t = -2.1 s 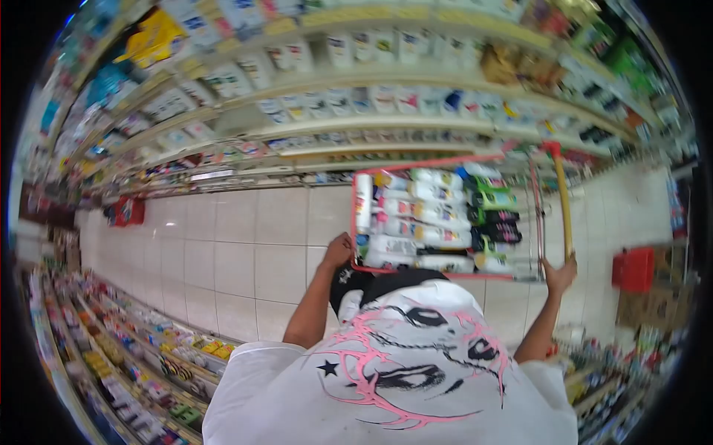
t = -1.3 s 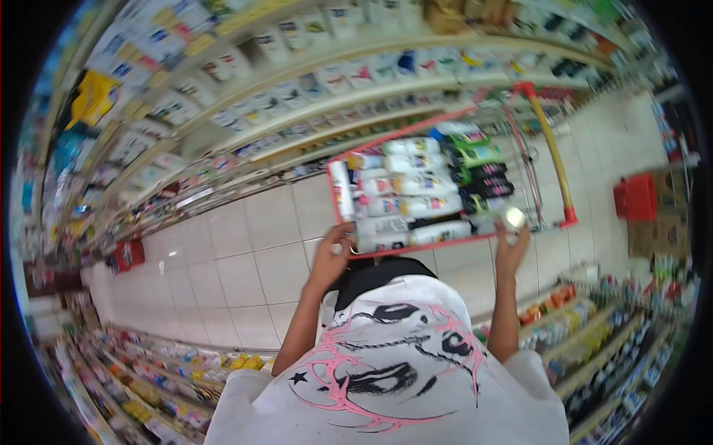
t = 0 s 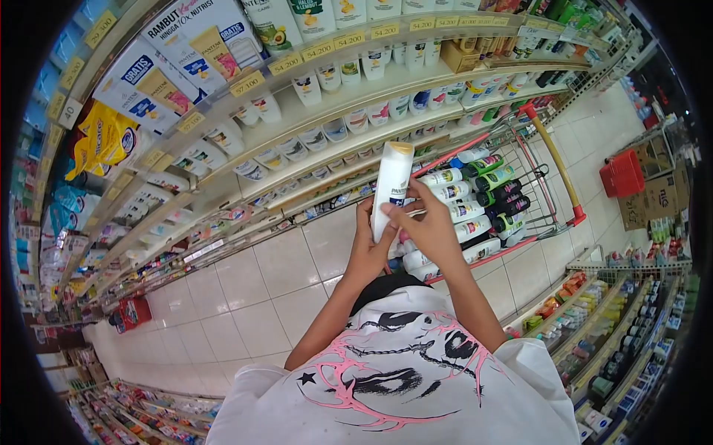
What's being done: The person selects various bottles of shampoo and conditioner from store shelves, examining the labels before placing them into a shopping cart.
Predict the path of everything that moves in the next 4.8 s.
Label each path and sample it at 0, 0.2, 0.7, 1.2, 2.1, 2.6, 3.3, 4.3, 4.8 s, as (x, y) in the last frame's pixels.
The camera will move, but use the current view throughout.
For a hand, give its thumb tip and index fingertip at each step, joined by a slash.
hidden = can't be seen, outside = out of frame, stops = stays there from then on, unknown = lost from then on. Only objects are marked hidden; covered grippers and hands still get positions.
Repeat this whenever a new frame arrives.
white Pantene bottle with blue label: (392, 189) (381, 164) (388, 75) (384, 64) (382, 61) (381, 62) (382, 60) (380, 68) (380, 68)
left hand: (395, 225)/(381, 195) (384, 213)/(371, 179) (309, 255)/(307, 244) (298, 277)/(297, 270) (301, 276)/(300, 270) (286, 288)/(287, 282) (286, 284)/(285, 279) (377, 274)/(376, 273) (390, 277)/(388, 274)
right hand: (389, 204)/(404, 179) (370, 176)/(394, 147) (376, 82)/(400, 64) (372, 63)/(393, 46) (369, 70)/(394, 53) (373, 84)/(397, 71) (379, 88)/(401, 75) (507, 205)/(508, 208) (531, 220)/(528, 212)

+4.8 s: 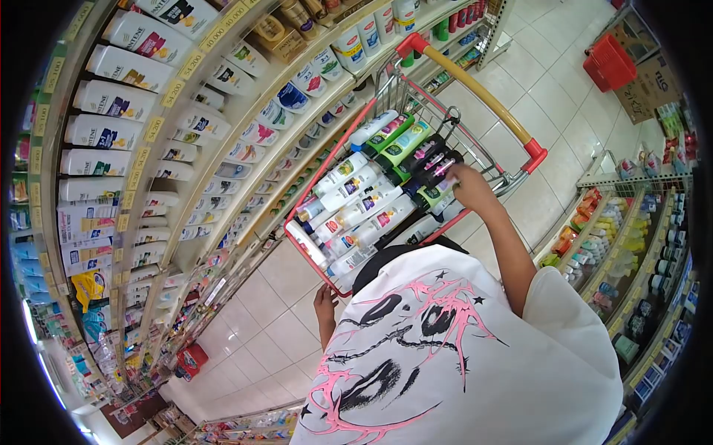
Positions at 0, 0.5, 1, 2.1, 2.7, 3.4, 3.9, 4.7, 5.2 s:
white Pantene bottle with pink label: (389, 217) (374, 226) (323, 221) (207, 269) (157, 236) (145, 236) (148, 231) stops
left hand: (327, 288)/(329, 283) (334, 268)/(333, 261) (355, 253)/(322, 231) (197, 285)/(210, 266) (193, 315)/(201, 303) (205, 322)/(212, 314) (203, 317)/(212, 310) stops
right hand: (457, 187)/(451, 178) (397, 228)/(385, 216) (329, 245)/(334, 222) (207, 284)/(208, 261) (165, 252)/(158, 227) (147, 242)/(142, 223) (151, 237)/(147, 216) (162, 234)/(157, 215) (165, 233)/(161, 215)

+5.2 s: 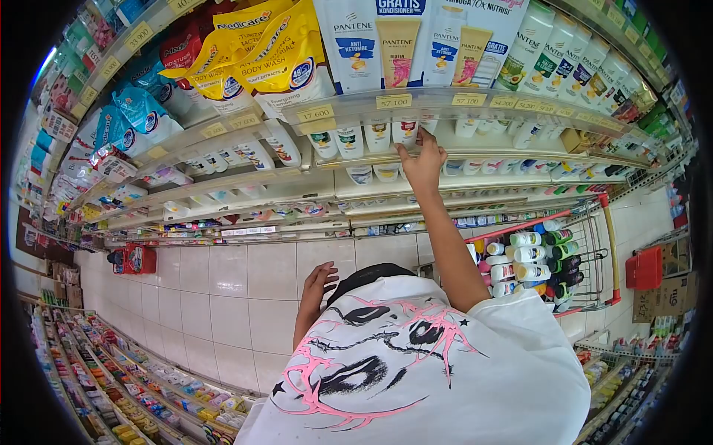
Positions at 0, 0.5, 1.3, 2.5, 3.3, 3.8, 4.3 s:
white Pantene bottle with black label: (539, 309) (539, 309) (539, 309) (540, 314) (579, 284) (567, 274) (568, 189)
left hand: (326, 267)/(333, 264) (327, 267)/(334, 263) (343, 296)/(344, 299) (506, 307)/(503, 299) (569, 315)/(565, 285) (558, 306)/(552, 274) (548, 286)/(542, 256)
right hand: (397, 147)/(419, 130) (398, 146)/(418, 130) (484, 262)/(485, 257) (546, 318)/(549, 306) (577, 292)/(568, 298) (560, 297)/(562, 273) (560, 209)/(567, 191)

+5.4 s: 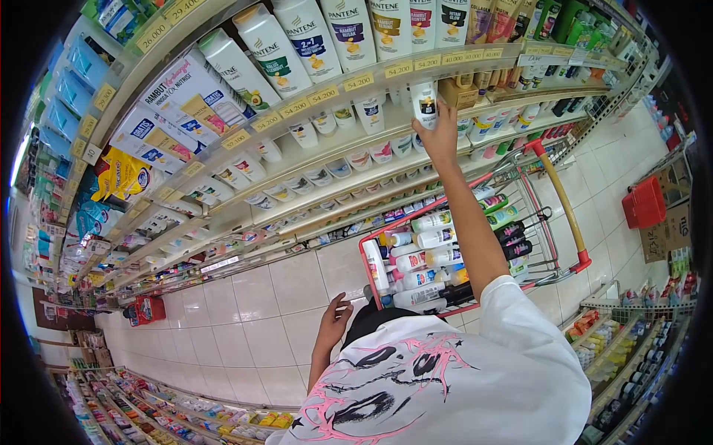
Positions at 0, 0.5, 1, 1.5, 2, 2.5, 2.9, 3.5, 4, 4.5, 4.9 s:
white Pantene bottle with black label: (424, 105) (422, 97) (425, 96) (432, 89) (415, 95) stops
left hand: (351, 308)/(344, 294) (351, 314)/(344, 302) (348, 312)/(343, 301) (356, 294)/(353, 283) (347, 308)/(344, 299) (347, 311)/(343, 302) (341, 311)/(337, 302) (340, 314)/(336, 305) (339, 318)/(336, 309) (339, 318)/(336, 310) (340, 323)/(335, 315)
right hand: (416, 122)/(438, 100) (413, 108)/(434, 91) (418, 108)/(437, 89) (426, 99)/(444, 81) (407, 106)/(427, 89) (403, 106)/(426, 90) (406, 117)/(427, 99) stops

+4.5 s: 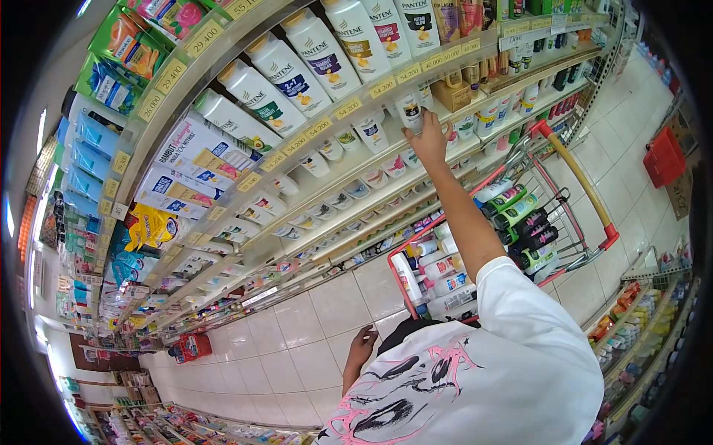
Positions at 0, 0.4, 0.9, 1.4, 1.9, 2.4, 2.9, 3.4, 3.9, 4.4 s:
white Pantene bottle with purple label: (471, 257) (471, 257) (471, 257) (471, 257) (471, 257) (463, 252) (445, 259) (407, 261) (336, 220) (331, 169)
left hand: (376, 333)/(372, 325) (376, 337)/(372, 331) (386, 355)/(384, 351) (387, 343)/(385, 338) (389, 338)/(390, 335) (406, 314)/(405, 303) (456, 309)/(449, 286) (423, 307)/(418, 288) (361, 287)/(349, 266) (331, 308)/(332, 296)
right hand: (406, 130)/(423, 110) (405, 131)/(424, 110) (480, 257)/(482, 254) (545, 280)/(559, 264) (505, 274)/(509, 254) (476, 273)/(478, 251) (444, 252)/(441, 254) (415, 264)/(411, 260) (336, 247)/(340, 212) (317, 188)/(331, 158)

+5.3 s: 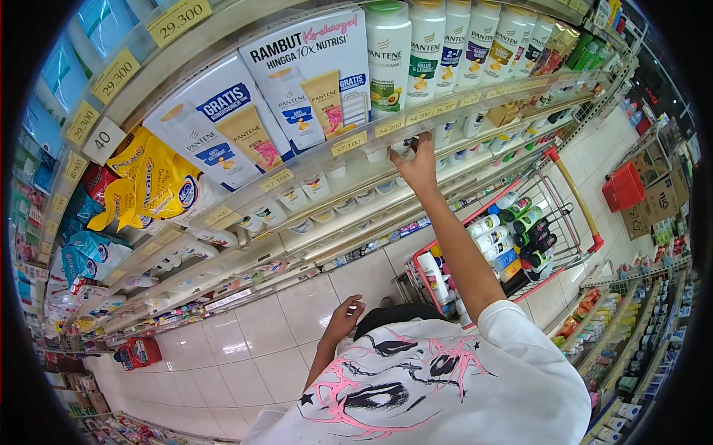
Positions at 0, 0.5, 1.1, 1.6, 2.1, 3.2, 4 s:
white Pantene bottle with purple label: (491, 239) (491, 239) (491, 239) (491, 239) (488, 251) (522, 256) (412, 230)
left hand: (364, 307)/(362, 297) (352, 306)/(350, 297) (353, 304)/(352, 296) (371, 300)/(361, 293) (476, 297)/(470, 285) (527, 282)/(509, 263) (432, 267)/(406, 242)
right hand: (393, 152)/(412, 134) (391, 157)/(413, 136) (414, 198)/(435, 174) (504, 260)/(505, 238) (503, 252)/(498, 237) (541, 247)/(531, 230) (407, 250)/(420, 220)

